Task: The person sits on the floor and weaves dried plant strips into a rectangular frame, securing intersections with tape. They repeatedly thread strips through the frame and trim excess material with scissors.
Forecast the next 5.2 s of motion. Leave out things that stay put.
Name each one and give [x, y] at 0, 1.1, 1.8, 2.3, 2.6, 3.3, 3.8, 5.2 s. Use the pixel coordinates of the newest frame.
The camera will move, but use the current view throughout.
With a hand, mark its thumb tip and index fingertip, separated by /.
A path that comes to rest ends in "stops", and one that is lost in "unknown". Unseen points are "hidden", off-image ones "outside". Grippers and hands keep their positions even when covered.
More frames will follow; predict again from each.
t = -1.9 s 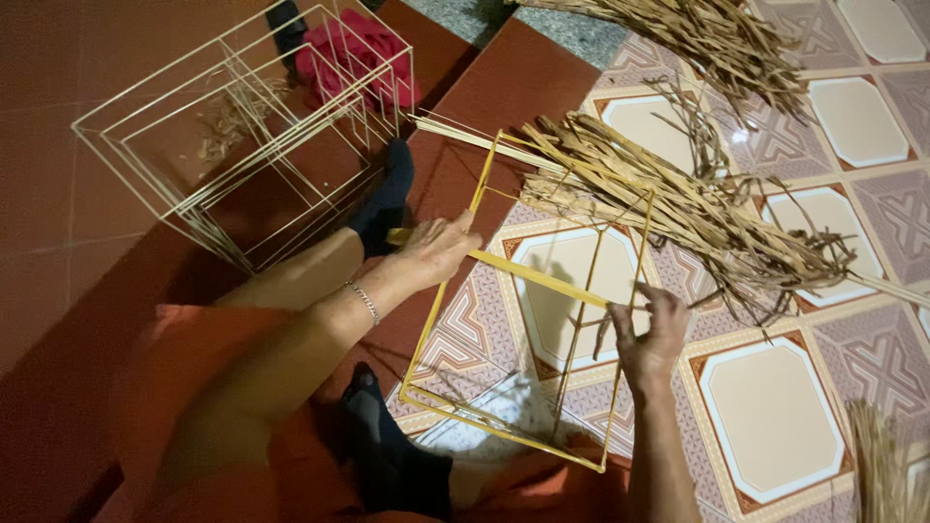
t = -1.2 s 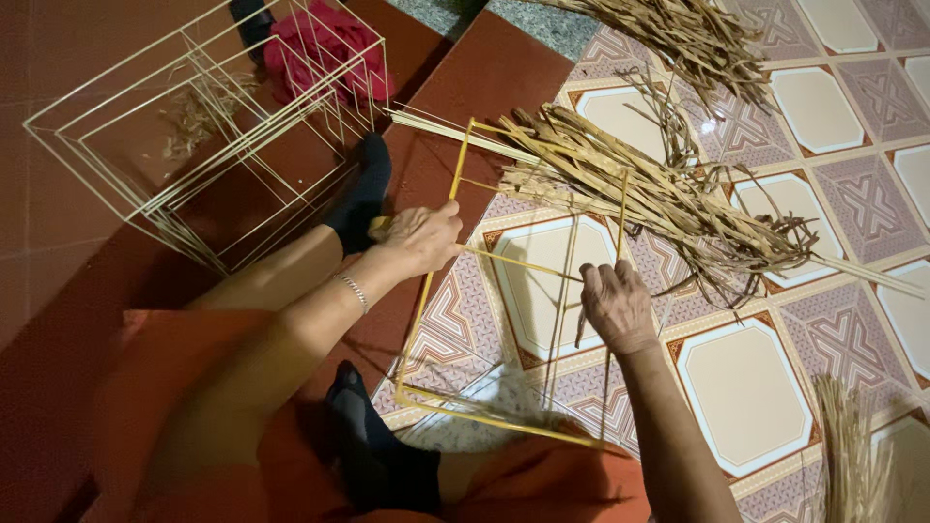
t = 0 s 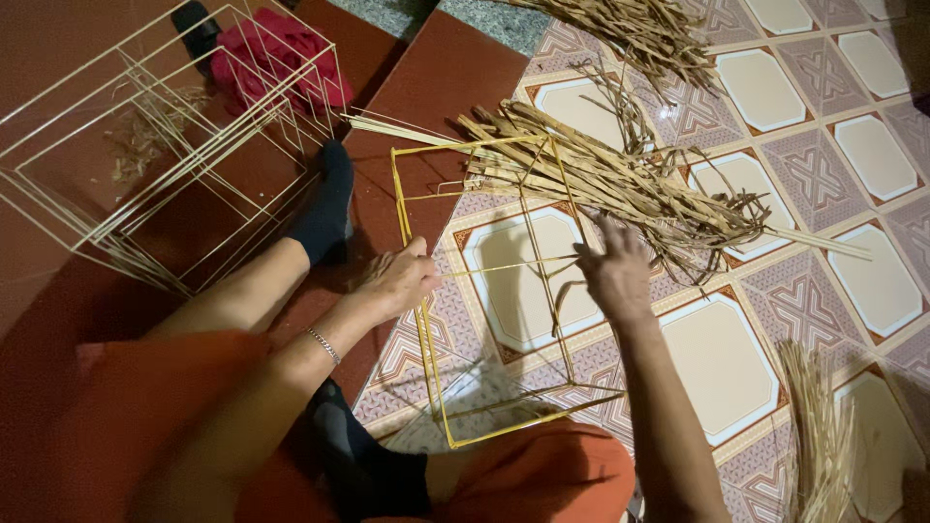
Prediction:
yellow rectangular wire frame: [497, 283] [502, 275] [500, 268] [506, 264] [466, 264] [497, 278] [491, 275] [494, 270]
roll of yellow tape: hidden [370, 285] [400, 282] [423, 279] [456, 234] [509, 239] hidden [352, 215]
left hand: [438, 280]/[427, 283] [431, 279]/[427, 274] [407, 274]/[410, 273] [407, 270]/[409, 307] [418, 231]/[435, 255] [521, 223]/[515, 236] [443, 208]/[430, 194] [428, 219]/[430, 225]
right hand: [576, 262]/[577, 248] [575, 264]/[600, 258] [414, 263]/[427, 263] [441, 236]/[448, 242] [533, 199]/[539, 224] [568, 247]/[562, 262] [565, 251]/[561, 263] [558, 232]/[567, 243]

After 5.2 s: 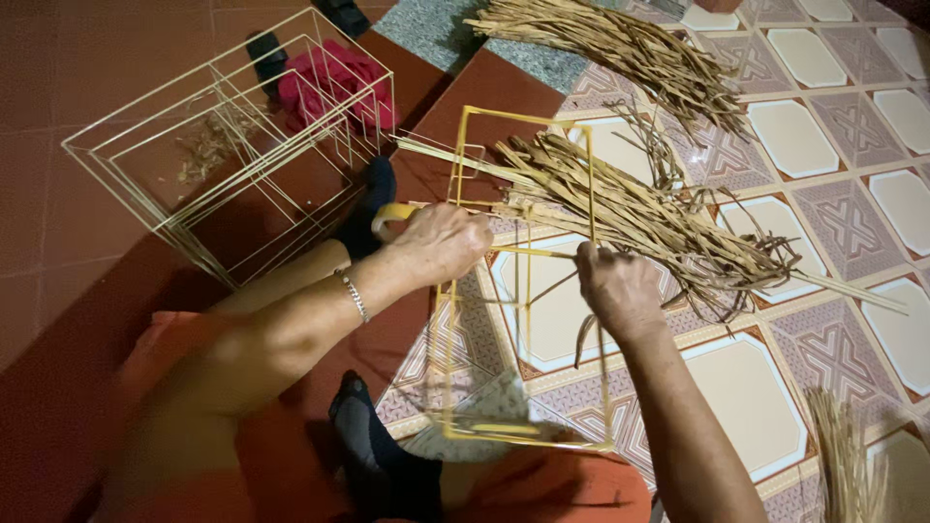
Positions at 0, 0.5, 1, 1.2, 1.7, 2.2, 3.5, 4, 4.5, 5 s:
yellow rectangular wire frame: [523, 283] [513, 278] [506, 273] [506, 270] [511, 266] [513, 260] [528, 255] [522, 249] [515, 243] [515, 242]
roll of yellow tape: [395, 222] [398, 253] [416, 277] [423, 287] [441, 311] hidden hidden [455, 286] stops
left hand: [464, 231]/[466, 237] [460, 254]/[460, 256] [473, 259]/[458, 260] [451, 262]/[448, 278] [470, 266]/[466, 274] [473, 261]/[476, 253] [481, 260]/[483, 258] [492, 252]/[489, 255] stops
right hand: [587, 251]/[594, 263] [568, 231]/[570, 233] [516, 252]/[508, 235] [536, 234]/[529, 215] [576, 213]/[558, 189] [670, 366]/[674, 360] [647, 356]/[626, 351] [619, 363]/[604, 372] [606, 345]/[596, 342] [603, 353]/[590, 356]

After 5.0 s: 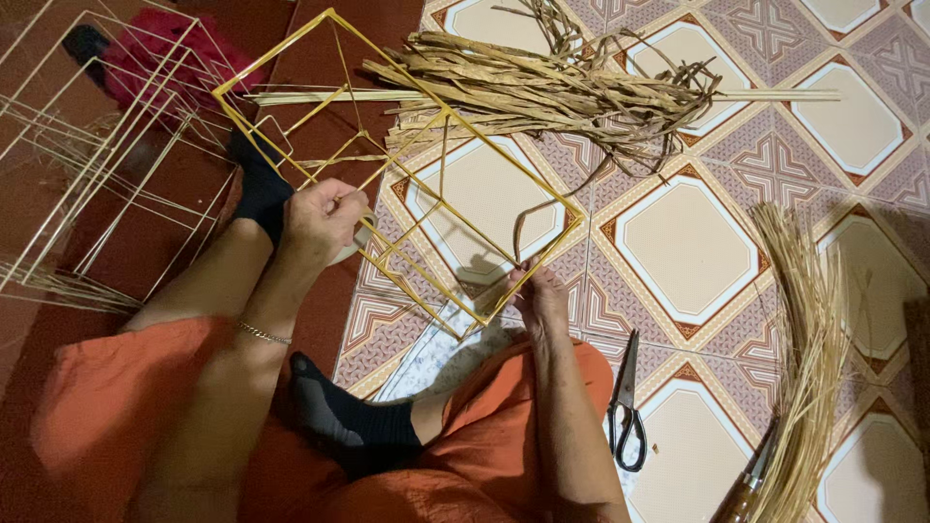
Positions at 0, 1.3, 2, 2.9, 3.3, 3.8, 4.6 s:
yellow rectangular wire frame: [400, 177] [414, 182] [428, 188] [407, 187] [412, 184] [405, 189] [396, 200]
roll of yellow tape: [343, 244] hidden [364, 248] [359, 233] [365, 235] [362, 245] [355, 260]
black scissors: [626, 408] [626, 408] [626, 408] [626, 408] [626, 408] [558, 380] [389, 310]
left hand: [361, 200]/[365, 205] [363, 188]/[360, 205] [364, 211]/[334, 195] [358, 216]/[360, 216] [362, 214]/[361, 212] [361, 222]/[357, 217] [360, 224]/[358, 223]
right hand: [536, 261]/[525, 268] [508, 298]/[514, 283] [525, 309]/[531, 289] [632, 354]/[616, 339] [651, 366]/[621, 348] [655, 365]/[597, 348] [415, 276]/[467, 319]

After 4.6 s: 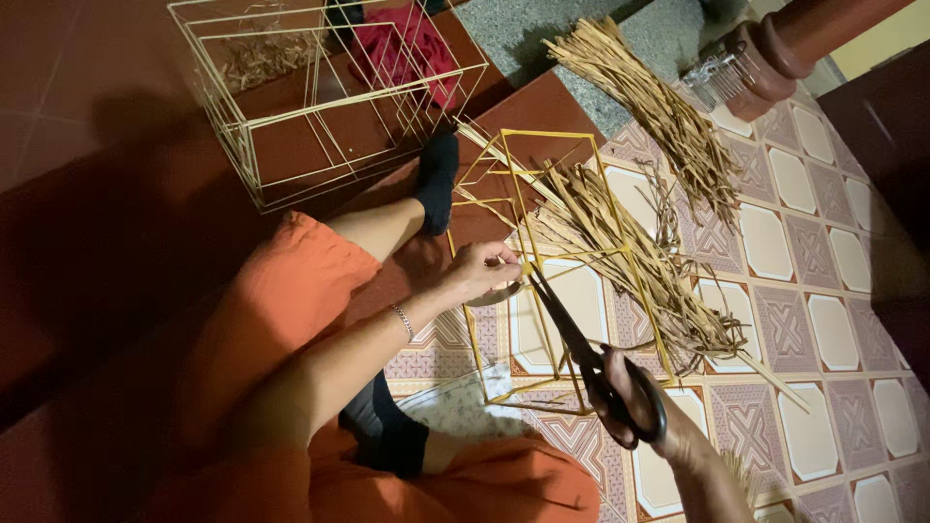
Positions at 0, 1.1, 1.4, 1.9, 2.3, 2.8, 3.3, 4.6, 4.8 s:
yellow rectangular wire frame: [552, 273] [553, 267] [559, 270] [559, 270] [559, 270] [559, 270] [559, 270] [584, 305] [582, 328]
roll of yellow tape: [493, 289] [494, 292] [490, 295] [495, 302] [506, 299] [486, 299] [507, 356] [507, 319] [452, 279]
black scissors: [593, 363] [565, 323] [564, 329] [669, 443] [615, 520] outside outside stops
left hand: [520, 270]/[515, 267] [517, 268]/[514, 268] [515, 276]/[513, 277] [527, 280]/[518, 282] [536, 269]/[531, 268] [520, 277]/[515, 279] [553, 394]/[543, 390] [526, 325]/[512, 325] [477, 259]/[470, 255]
right hand: [620, 353]/[602, 402] [572, 300]/[563, 356] [560, 321]/[537, 323] [673, 497]/[656, 437] [641, 522]/[637, 505] outside [605, 437]/[604, 415] [759, 434]/[718, 422] [747, 426]/[717, 438]

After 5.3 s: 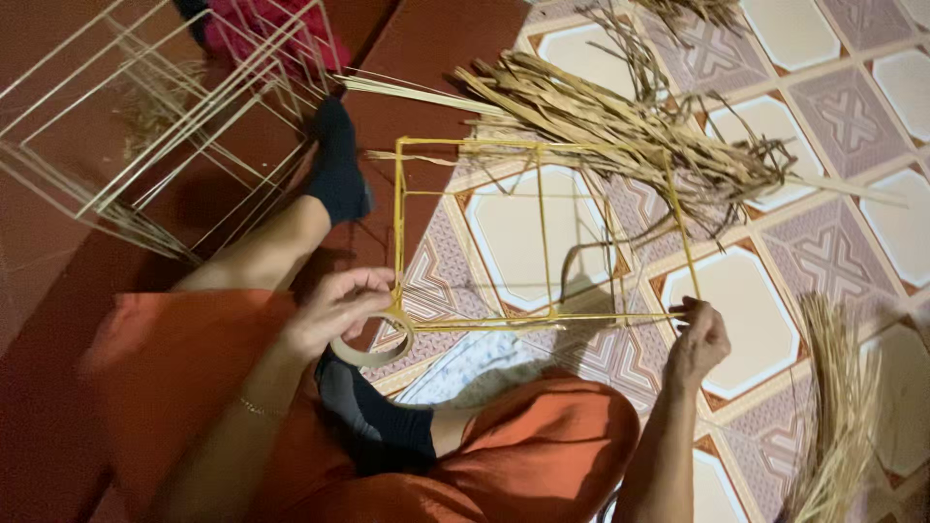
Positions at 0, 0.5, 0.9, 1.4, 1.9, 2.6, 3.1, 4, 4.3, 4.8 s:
roll of yellow tape: [371, 337] [405, 350] [401, 351] [409, 356] [412, 346] [400, 348] [395, 394] [402, 377] [417, 394] [416, 362]
left hand: [387, 297]/[394, 294] [404, 324]/[406, 327] [402, 333]/[401, 335] [409, 340]/[407, 340] [414, 335]/[412, 336] [426, 341]/[419, 340] [412, 365]/[418, 362] [422, 417]/[442, 387] [432, 416]/[428, 382] [412, 378]/[410, 369]
right hand: [708, 303]/[687, 301] [589, 317]/[583, 303] [610, 308]/[606, 308] [657, 315]/[656, 321] [559, 318]/[550, 309] [559, 314]/[563, 299] [569, 350]/[586, 342] [442, 407]/[440, 424] [443, 411]/[434, 395] [413, 402]/[431, 374]

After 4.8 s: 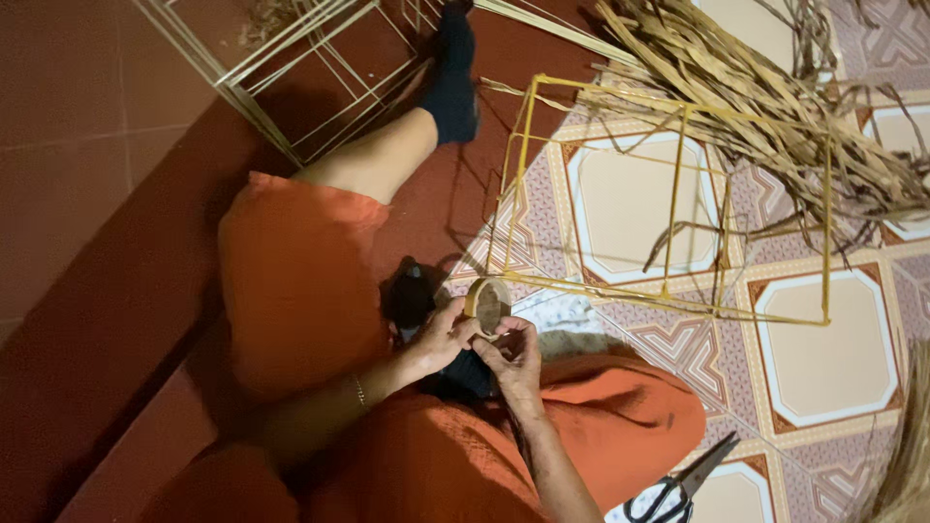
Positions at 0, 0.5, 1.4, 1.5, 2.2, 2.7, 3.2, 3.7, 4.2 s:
yellow rectangular wire frame: [661, 200] [661, 200] [694, 230] [697, 231] [696, 233] [692, 235] [690, 239] [695, 242] [680, 237]
roll of yellow tape: [488, 307] [448, 228] [441, 231] stops
left hand: [476, 322]/[475, 314] [430, 226]/[427, 210] [556, 277]/[556, 282] [559, 287]/[552, 290] [556, 218]/[548, 229] [554, 152]/[554, 162] [549, 135]/[558, 125] [581, 134]/[581, 142] [573, 131]/[569, 135]
right hand: [476, 344]/[498, 322] [501, 314]/[501, 311] [565, 338]/[557, 330] [566, 345]/[559, 344] [560, 329]/[556, 351] [558, 328]/[552, 349] [550, 330]/[546, 335] [542, 331]/[543, 326] [530, 360]/[532, 353]

